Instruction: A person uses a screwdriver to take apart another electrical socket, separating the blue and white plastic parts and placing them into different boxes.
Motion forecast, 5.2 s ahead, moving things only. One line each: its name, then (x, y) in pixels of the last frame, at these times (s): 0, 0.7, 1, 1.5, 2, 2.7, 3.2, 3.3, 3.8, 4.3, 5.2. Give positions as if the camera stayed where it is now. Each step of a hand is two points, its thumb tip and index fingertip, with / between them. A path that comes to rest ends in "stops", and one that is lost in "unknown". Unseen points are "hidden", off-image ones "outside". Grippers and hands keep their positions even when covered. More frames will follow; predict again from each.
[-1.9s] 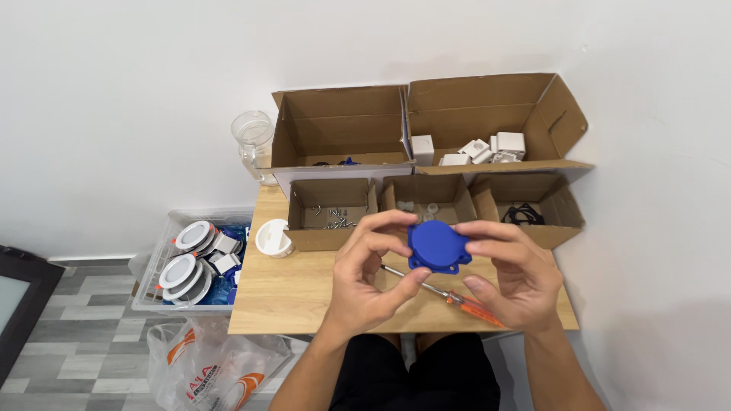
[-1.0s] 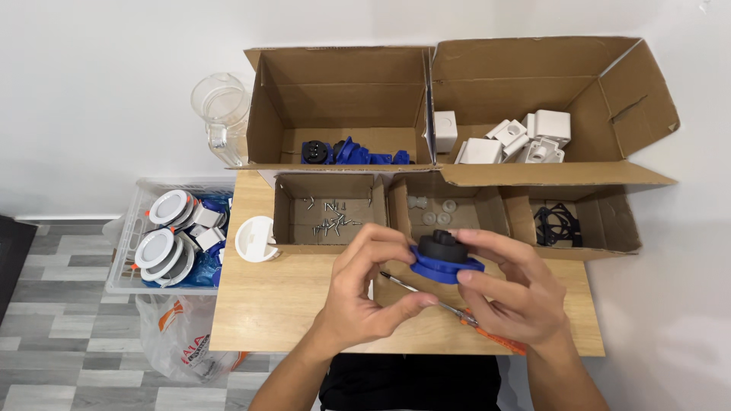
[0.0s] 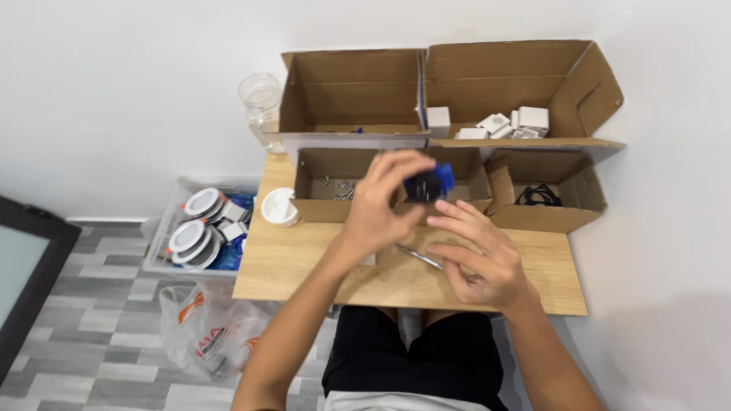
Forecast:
blue socket cover with black insert: (428, 183) (379, 131) hidden hidden hidden hidden hidden hidden hidden hidden hidden
white socket housing: (368, 257) (368, 257) (357, 245) (375, 260) (400, 309) (433, 332) (425, 337) (424, 337) (428, 335) (426, 323) (419, 296)
left hand: (422, 201)/(434, 164) (386, 110)/(384, 93) (368, 154)/(367, 136) (343, 286)/(334, 263) (402, 337)/(380, 282) (436, 377)/(423, 324) (416, 350)/(414, 297) (417, 354)/(414, 302) (417, 364)/(413, 320) (413, 349)/(413, 347) (409, 321)/(402, 274)
right hand: (440, 244)/(428, 251) (367, 285)/(359, 245) (355, 271)/(354, 226) (369, 285)/(380, 243) (407, 342)/(426, 294) (450, 360)/(452, 307) (433, 374)/(444, 309) (433, 382)/(442, 309) (445, 357)/(447, 308) (448, 343)/(447, 294) (423, 334)/(443, 271)

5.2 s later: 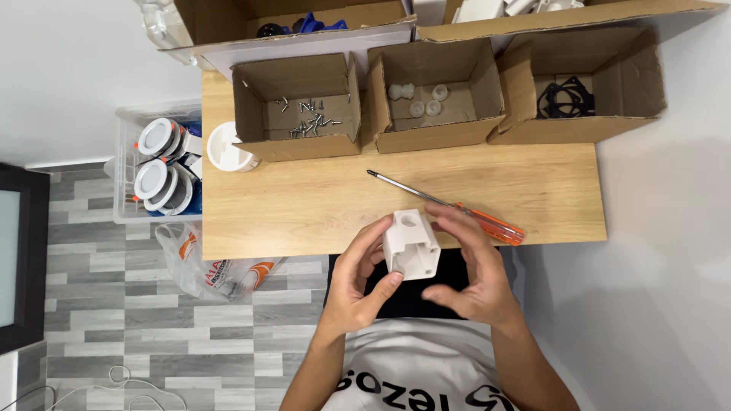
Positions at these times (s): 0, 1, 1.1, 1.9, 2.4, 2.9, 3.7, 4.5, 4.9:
white socket housing: (411, 244) (414, 222) (416, 223) (393, 247) (398, 245) (512, 21) outside stops
left hand: (402, 274)/(389, 220) (393, 235)/(384, 196) (395, 242)/(384, 201) (385, 292)/(367, 238) (390, 280)/(378, 250) (374, 229)/(371, 208) (380, 228)/(380, 221) (372, 242)/(374, 229) (166, 183)/(166, 176)
right hand: (418, 290)/(440, 216) (413, 249)/(427, 195) (414, 255)/(436, 203) (384, 298)/(390, 268) (403, 287)/(421, 250) (501, 58)/(551, 6) (428, 233)/(425, 226) (373, 239)/(372, 236) (366, 232)/(367, 236)

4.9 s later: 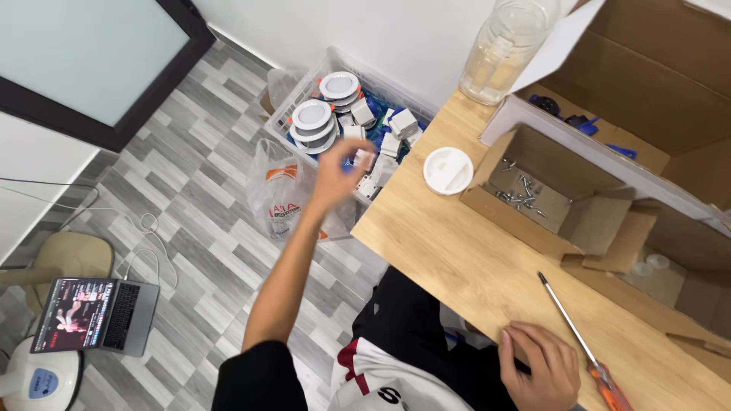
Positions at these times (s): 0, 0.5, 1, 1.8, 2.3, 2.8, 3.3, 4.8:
white and blue socket assembly: (354, 135) (354, 135) (361, 139) (529, 336) (541, 337) (550, 328) (551, 329) (558, 338)
small translucent white plug: hidden hidden hidden (540, 335) (551, 335) (553, 333) (554, 333) (571, 340)
left hand: (369, 155)/(374, 149) (371, 176)/(378, 150) (364, 154)/(364, 125) (519, 352)/(549, 325) (551, 348)/(575, 340) (565, 363)/(574, 310) (561, 362)/(575, 325) (580, 363)/(580, 336)
right hand: (508, 324)/(508, 329) (513, 319)/(512, 320) (505, 315)/(507, 318) (515, 353)/(565, 318) (525, 348)/(568, 322) (534, 343)/(566, 321) stops

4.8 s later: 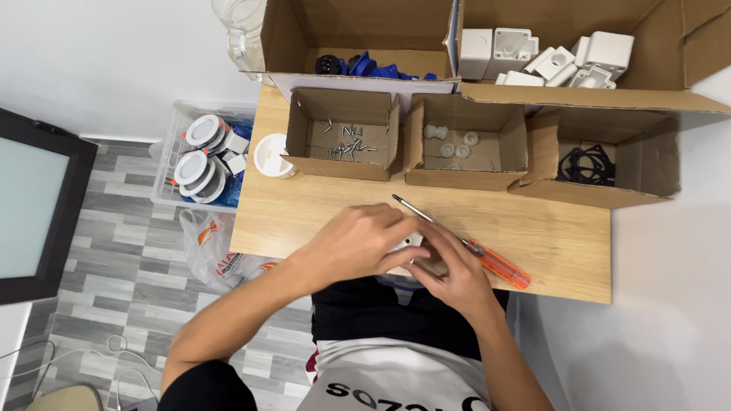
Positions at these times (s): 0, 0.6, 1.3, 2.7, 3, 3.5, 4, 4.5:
white and blue socket assembly: (405, 243) (411, 254) (401, 233) (401, 233) (401, 233) (398, 236) (399, 240) (378, 230)
small translucent white plug: (410, 239) (423, 210) (442, 168) (403, 252) (402, 251) (443, 223) hidden hidden
left hand: (423, 253)/(416, 232) (418, 248)/(421, 243) (443, 183)/(444, 161) (398, 262)/(400, 246) (397, 257)/(397, 246) (402, 247)/(404, 230) (392, 258)/(400, 234) (403, 262)/(376, 229)
right hand: (408, 260)/(419, 229) (405, 261)/(418, 229) (445, 274)/(470, 244) (406, 259)/(412, 243) (405, 259)/(409, 241) (437, 232)/(449, 223) (510, 224)/(519, 210) (499, 277)/(510, 264)

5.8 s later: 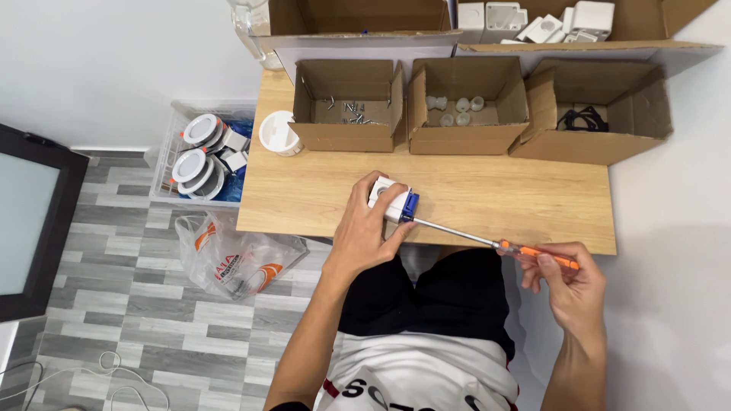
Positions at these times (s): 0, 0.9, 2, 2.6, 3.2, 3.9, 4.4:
right hand: (543, 257)/(540, 253) (536, 261)/(537, 247) (543, 256)/(528, 252) (552, 252)/(530, 259) (549, 257)/(544, 232) (535, 276)/(548, 264) (547, 262)/(540, 250)

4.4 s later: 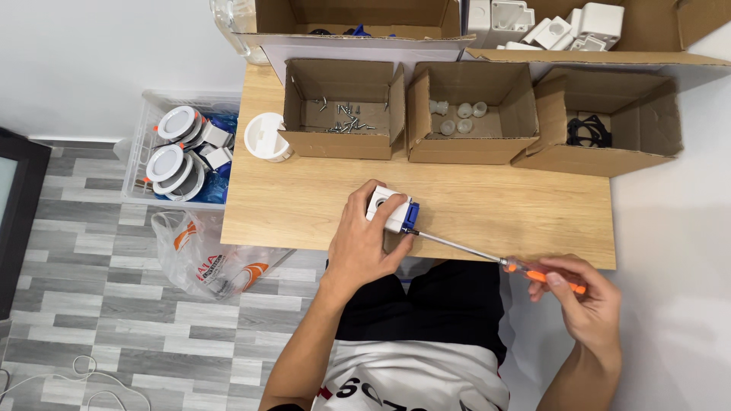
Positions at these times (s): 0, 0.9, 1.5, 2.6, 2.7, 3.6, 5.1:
white and blue socket assembly: (393, 211) (392, 213) (393, 213) (413, 254) (413, 254) (413, 254) (413, 222)
orange-handled screwdriver: (501, 261) (499, 267) (500, 263) (471, 218) (463, 219) (465, 234) (536, 250)
small metal screw: (408, 231) (408, 229) (407, 228) (435, 139) (428, 128) outside hidden
left hand: (410, 236)/(403, 196) (407, 235)/(403, 196) (408, 236)/(403, 195) (392, 164)/(433, 135) (402, 156)/(442, 128) (321, 11)/outside (433, 236)/(427, 202)
right hand: (551, 275)/(543, 263) (550, 278)/(524, 281) (534, 290)/(535, 250) (498, 271)/(498, 243) (487, 272)/(484, 243) (474, 289)/(472, 256) (593, 272)/(600, 264)

